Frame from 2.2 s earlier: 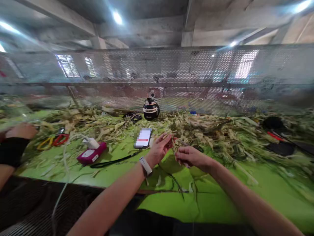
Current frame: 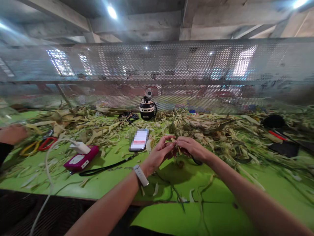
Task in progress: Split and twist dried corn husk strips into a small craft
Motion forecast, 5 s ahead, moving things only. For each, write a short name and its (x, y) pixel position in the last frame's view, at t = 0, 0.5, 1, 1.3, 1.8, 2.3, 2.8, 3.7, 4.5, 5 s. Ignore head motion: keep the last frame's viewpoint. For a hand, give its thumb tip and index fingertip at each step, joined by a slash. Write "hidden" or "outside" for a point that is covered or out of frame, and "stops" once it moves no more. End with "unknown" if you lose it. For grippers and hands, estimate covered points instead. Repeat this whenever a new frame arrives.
left hand: (176, 145)/(174, 139) (177, 147)/(174, 143) (176, 147)/(174, 142) (175, 146)/(174, 140) (177, 148)/(175, 143) (174, 144)/(174, 140) (174, 144)/(173, 141) (173, 142)/(171, 143) stops
right hand: (175, 141)/(180, 150) (177, 140)/(180, 152) (176, 144)/(182, 149) (176, 142)/(180, 149) (175, 142)/(182, 149) (178, 137)/(181, 146) (176, 140)/(179, 147) (174, 144)/(176, 146) (174, 150)/(176, 144) (175, 146)/(176, 138)

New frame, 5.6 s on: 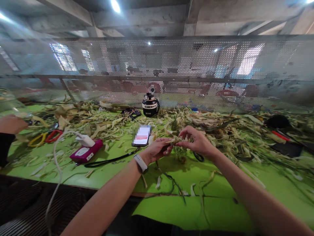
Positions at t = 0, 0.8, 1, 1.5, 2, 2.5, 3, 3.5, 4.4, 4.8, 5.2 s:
thin twisted corn husk strip: (175, 141) (175, 139) (175, 138) (176, 137) (174, 139) (175, 135) (170, 131) (176, 132) (175, 136) (169, 133) (168, 132)
left hand: (175, 141)/(174, 145) (175, 138)/(174, 141) (175, 138)/(174, 142) (178, 141)/(175, 137) (179, 144)/(172, 138) (174, 138)/(172, 132) (168, 132)/(164, 124) (175, 138)/(172, 130) (170, 138)/(171, 137) (164, 133)/(165, 132) (165, 133)/(164, 132)
right hand: (176, 145)/(179, 138) (176, 140)/(178, 141) (176, 140)/(178, 141) (176, 137)/(179, 138) (176, 139)/(179, 141) (176, 140)/(177, 139) (184, 136)/(185, 150) (178, 133)/(180, 135) (193, 124)/(192, 123) (189, 156)/(183, 155) (199, 115)/(190, 114)

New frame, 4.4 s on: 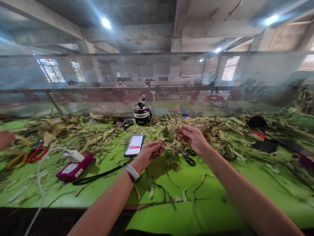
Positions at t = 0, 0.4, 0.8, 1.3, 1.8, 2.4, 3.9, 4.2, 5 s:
thin twisted corn husk strip: (166, 143) (160, 140) (160, 139) (161, 140) (161, 140) (162, 141) (160, 138) hidden hidden
broad pale green corn husk: hidden hidden hidden hidden hidden hidden hidden (167, 123) (170, 150)
left hand: (162, 145)/(162, 144) (156, 141)/(157, 140) (156, 141)/(156, 140) (158, 141)/(157, 141) (160, 142)/(160, 143) (162, 142)/(161, 144) (160, 140)/(159, 136) (153, 133)/(163, 139) (174, 152)/(170, 156)
right hand: (181, 130)/(181, 129) (178, 160)/(173, 160) (185, 122)/(178, 121) (175, 130)/(175, 125) (169, 119)/(169, 115) (178, 109)/(177, 111) (169, 126)/(166, 128) (169, 127)/(163, 127) (169, 140)/(171, 146)

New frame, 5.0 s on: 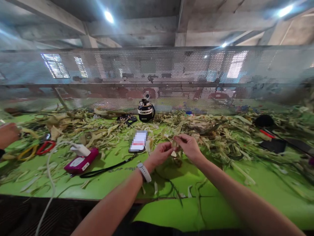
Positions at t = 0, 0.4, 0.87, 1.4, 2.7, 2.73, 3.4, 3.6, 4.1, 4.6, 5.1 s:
broad pale green corn husk: (175, 147) (177, 150) (177, 152) (180, 152) (174, 157) (174, 158) (178, 154) (173, 156) (173, 154) (170, 148) (169, 144)
left hand: (179, 150)/(174, 153) (180, 156)/(174, 157) (182, 158)/(177, 158) (163, 136)/(170, 135) (169, 139)/(167, 143) (167, 138)/(166, 142) (144, 126)/(151, 130) (171, 141)/(166, 146) (156, 130)/(159, 133) (170, 141)/(168, 145) (170, 142)/(168, 144)
right hand: (174, 137)/(176, 143) (176, 137)/(176, 139) (173, 141)/(177, 143) (176, 143)/(174, 141) (168, 147)/(171, 149) (168, 147)/(171, 149) (172, 144)/(174, 146) (170, 147)/(173, 148) (171, 145)/(173, 147) (169, 146)/(173, 145) (167, 151)/(172, 152)

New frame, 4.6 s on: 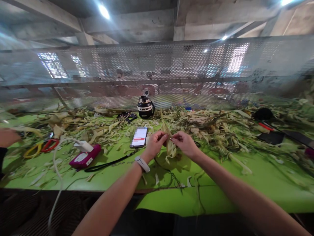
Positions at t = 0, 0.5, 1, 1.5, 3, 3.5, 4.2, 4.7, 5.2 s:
broad pale green corn husk: (170, 142) (169, 139) (168, 139) (169, 138) (171, 136) (162, 137) (158, 133) (150, 127) (150, 128)
left hand: (170, 136)/(168, 139) (170, 137)/(168, 139) (166, 133)/(165, 136) (169, 137)/(169, 138) (170, 134)/(171, 132) (161, 129)/(163, 130) (162, 129)/(164, 130) (159, 128)/(159, 133) (160, 129)/(160, 132)
right hand: (169, 140)/(172, 139) (167, 145)/(172, 146) (169, 154)/(172, 156) (166, 146)/(167, 152) (171, 135)/(173, 139) (163, 144)/(167, 152) (161, 154)/(165, 162) (171, 130)/(168, 129) (182, 104)/(178, 102)

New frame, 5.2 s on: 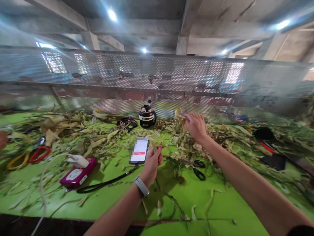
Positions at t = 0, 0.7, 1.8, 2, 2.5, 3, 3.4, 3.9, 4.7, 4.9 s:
broad pale green corn husk: (154, 144) (166, 127) (171, 127) (172, 127) (160, 127) (155, 126) (164, 127) (163, 127) (163, 137) (164, 138)
yellowish corn husk piece: (179, 115) (174, 118) (184, 129) (179, 133) (173, 136) (173, 140) (184, 144) (177, 143) (178, 151) (178, 151)
left hand: (164, 147)/(163, 149) (178, 130)/(177, 138) unknown
right hand: (187, 120)/(183, 118) (182, 114)/(178, 114) (183, 133)/(184, 133) (178, 139)/(180, 135) (172, 144)/(174, 144) (177, 155)/(178, 158) (180, 143)/(177, 145) (178, 141)/(180, 144) (177, 148)/(179, 151) (178, 148)/(179, 152)

